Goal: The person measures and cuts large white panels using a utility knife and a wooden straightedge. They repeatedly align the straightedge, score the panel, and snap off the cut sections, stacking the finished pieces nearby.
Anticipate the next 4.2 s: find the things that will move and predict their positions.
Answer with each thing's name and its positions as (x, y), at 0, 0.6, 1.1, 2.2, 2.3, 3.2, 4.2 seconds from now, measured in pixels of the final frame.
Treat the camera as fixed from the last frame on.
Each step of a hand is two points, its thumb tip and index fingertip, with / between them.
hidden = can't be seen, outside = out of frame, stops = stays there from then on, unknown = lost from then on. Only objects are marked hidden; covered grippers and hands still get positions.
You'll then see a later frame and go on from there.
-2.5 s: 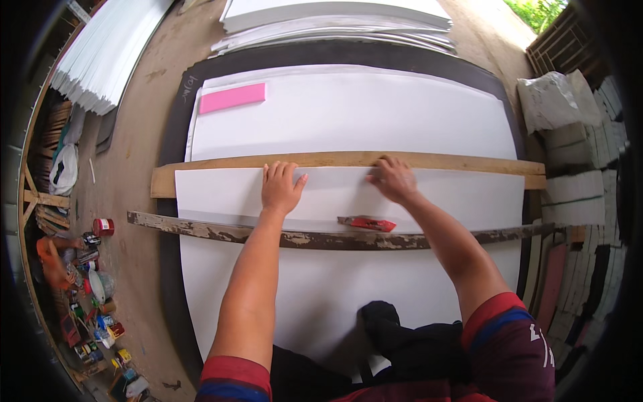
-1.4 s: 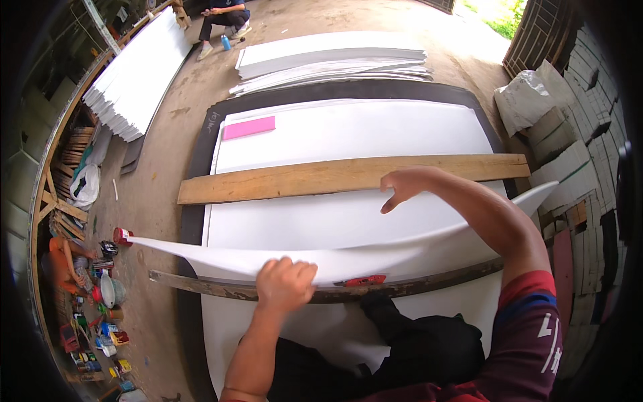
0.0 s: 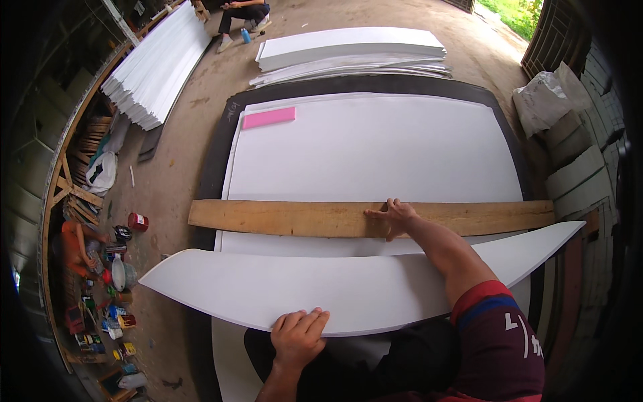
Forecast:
large white foam panel: (337, 291) (335, 290) (337, 291) (351, 270) (352, 254) (366, 225) (373, 210)
wide wooden plank: (362, 219) (358, 230) (360, 231) (541, 219) stops
left hand: (314, 326)/(325, 313) (314, 329)/(325, 316) (313, 329)/(323, 316) (316, 298)/(324, 284) (321, 274)/(320, 264) (321, 210)/(311, 192) (321, 222)/(310, 207)
right hand: (392, 242)/(368, 211) (391, 252)/(366, 221) (392, 256)/(367, 224) (395, 232)/(389, 204) (390, 203)/(389, 176) (400, 218)/(406, 205) (291, 135)/(294, 118)

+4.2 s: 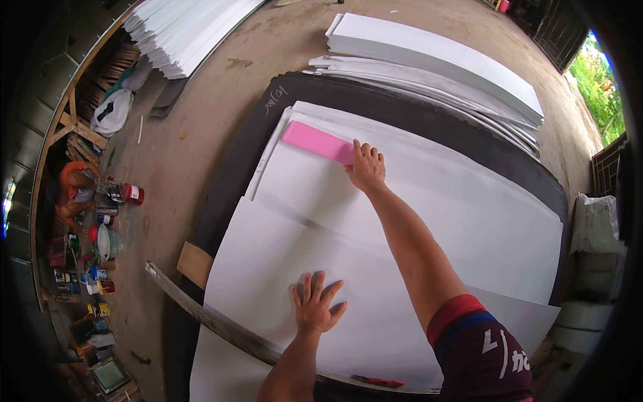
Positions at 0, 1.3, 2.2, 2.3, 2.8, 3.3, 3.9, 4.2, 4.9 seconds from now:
pink rectangular template: (320, 143) (342, 361) (536, 382) (537, 371) (546, 337) (544, 332) stops
red utility knife: (379, 381) (389, 367) (536, 367) (535, 359) (540, 333) (542, 330) (538, 341) (533, 344) (539, 352)
left hand: (346, 305)/(340, 283) (337, 344)/(326, 329) (506, 365)/(510, 346) (505, 354)/(504, 341) (545, 297)/(545, 285) (539, 296)/(536, 287) (538, 293)/(535, 287) (535, 294)/(533, 285) (506, 351)/(517, 339)
right hand: (347, 167)/(358, 144) (393, 352)/(396, 347) (518, 358)/(531, 346) (517, 350)/(530, 342) (519, 329)/(532, 324) (518, 326)/(533, 323) (521, 339)/(521, 335) (515, 342)/(517, 340) (526, 351)/(526, 349)

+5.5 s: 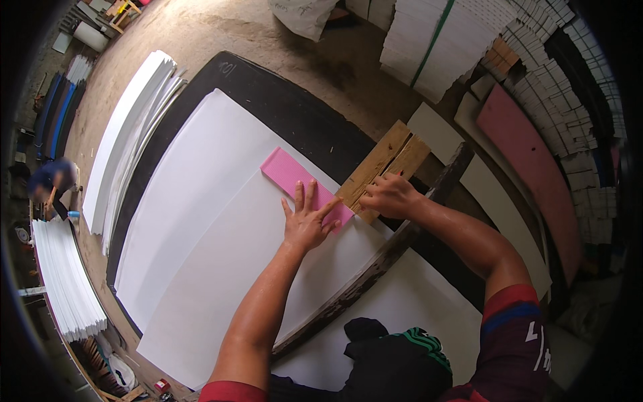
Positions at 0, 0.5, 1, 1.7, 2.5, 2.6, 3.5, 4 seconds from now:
pink rectangular template: (305, 188) (306, 187) (279, 232) (166, 344) (178, 344) (176, 339) (177, 330) (178, 331)
red utility knife: (364, 198) (361, 197) (324, 208) (129, 386) (147, 342) (146, 337) (146, 327) (146, 329)
right hand: (369, 205)/(374, 202) (372, 197)/(372, 195) (320, 229)/(325, 214) (143, 394)/(139, 385) (153, 347)/(151, 340) (151, 341)/(149, 335) (152, 332)/(152, 325) (152, 333)/(151, 326)

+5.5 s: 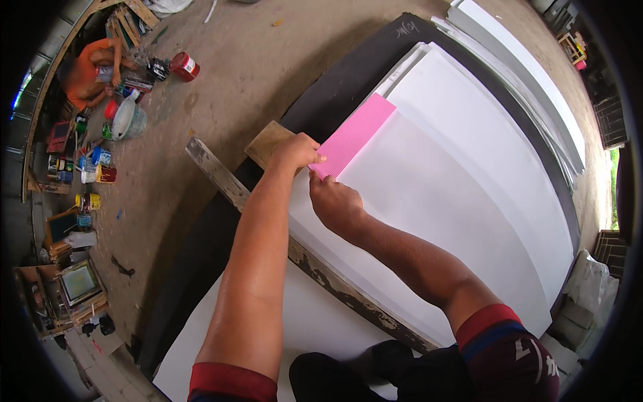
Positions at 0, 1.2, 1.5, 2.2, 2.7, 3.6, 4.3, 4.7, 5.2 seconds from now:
pink rectangular template: (353, 137) (458, 99) stops
red utility knife: (314, 175) (432, 139) (437, 190) (466, 326) (444, 344) (474, 334) (469, 342) stops
long worn dark straightedge: (337, 286) (337, 286) (337, 286) (411, 303) (423, 310) (426, 287) (407, 293) (405, 295) (424, 310)
left hand: (324, 160)/(315, 148) (359, 217)/(348, 189) (366, 226)/(358, 198) (374, 314)/(396, 287) (367, 291)/(387, 278) (400, 287)/(423, 258) (405, 299)/(418, 267) (406, 299)/(418, 269) (422, 263)/(423, 237)
right hand: (326, 199)/(318, 173) (421, 140)/(418, 143) (433, 195)/(433, 198) (452, 337)/(464, 332) (444, 346)/(456, 341) (465, 339)/(483, 329) (466, 343)/(482, 333) (464, 345)/(482, 333) (472, 338)/(480, 338)

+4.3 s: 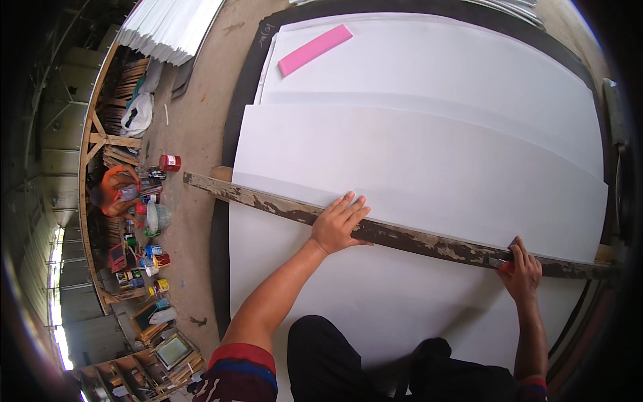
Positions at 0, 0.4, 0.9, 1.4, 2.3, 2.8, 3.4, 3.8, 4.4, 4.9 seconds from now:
red utility knife: (504, 266) (505, 268) (495, 266) (517, 266) (514, 271) (519, 271) (525, 267) (525, 269) (417, 223) (426, 220)
long worn dark straightedge: (402, 238) (401, 240) (440, 249) (469, 254) (462, 259) (463, 263) (459, 264) (455, 267) (389, 255) (352, 242)
left hand: (372, 245)/(367, 208) (373, 244)/(366, 209) (350, 202)/(346, 178) unknown
right hand: (503, 268)/(515, 247) (501, 272)/(515, 248) (498, 260)/(511, 256) (514, 274)/(530, 251) (510, 276)/(526, 258) (509, 275)/(527, 258) (511, 269)/(540, 269) (512, 274)/(538, 275) (419, 231)/(429, 210) (428, 227)/(435, 209)

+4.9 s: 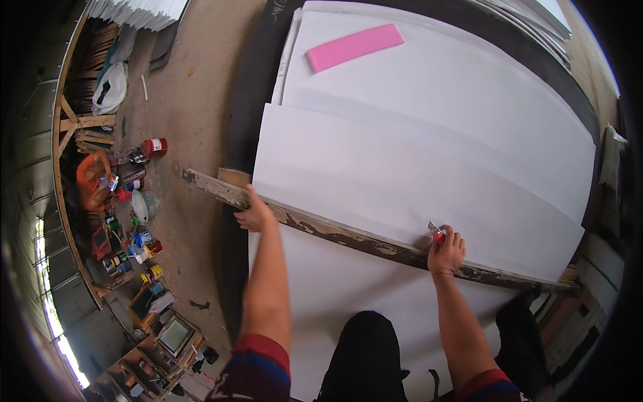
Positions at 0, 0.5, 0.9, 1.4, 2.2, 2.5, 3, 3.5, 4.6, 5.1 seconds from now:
red utility knife: (437, 234) (440, 235) (445, 233) (450, 233) (283, 199) (271, 196) (273, 200) (337, 225) (498, 274) (499, 272)
long worn dark straightedge: (367, 242) (367, 242) (362, 238) (369, 238) (383, 229) (385, 229) (377, 232) (353, 237) (404, 262) (430, 262)
left hand: (253, 184)/(235, 212) (232, 185)/(238, 203) (228, 196)/(228, 200) (229, 196)/(229, 199) (237, 191)/(238, 199) (238, 192)/(240, 200) (237, 192)/(240, 201) (233, 193)/(231, 202) (214, 191)/(217, 200) (247, 170)/(230, 175)
right hand: (437, 239)/(445, 226) (439, 239)/(447, 226) (444, 237)/(450, 226) (448, 236)/(453, 226) (295, 211)/(296, 204) (283, 208)/(285, 202) (282, 211)/(287, 207) (353, 239)/(356, 236) (510, 285)/(510, 280) (511, 283)/(512, 279)

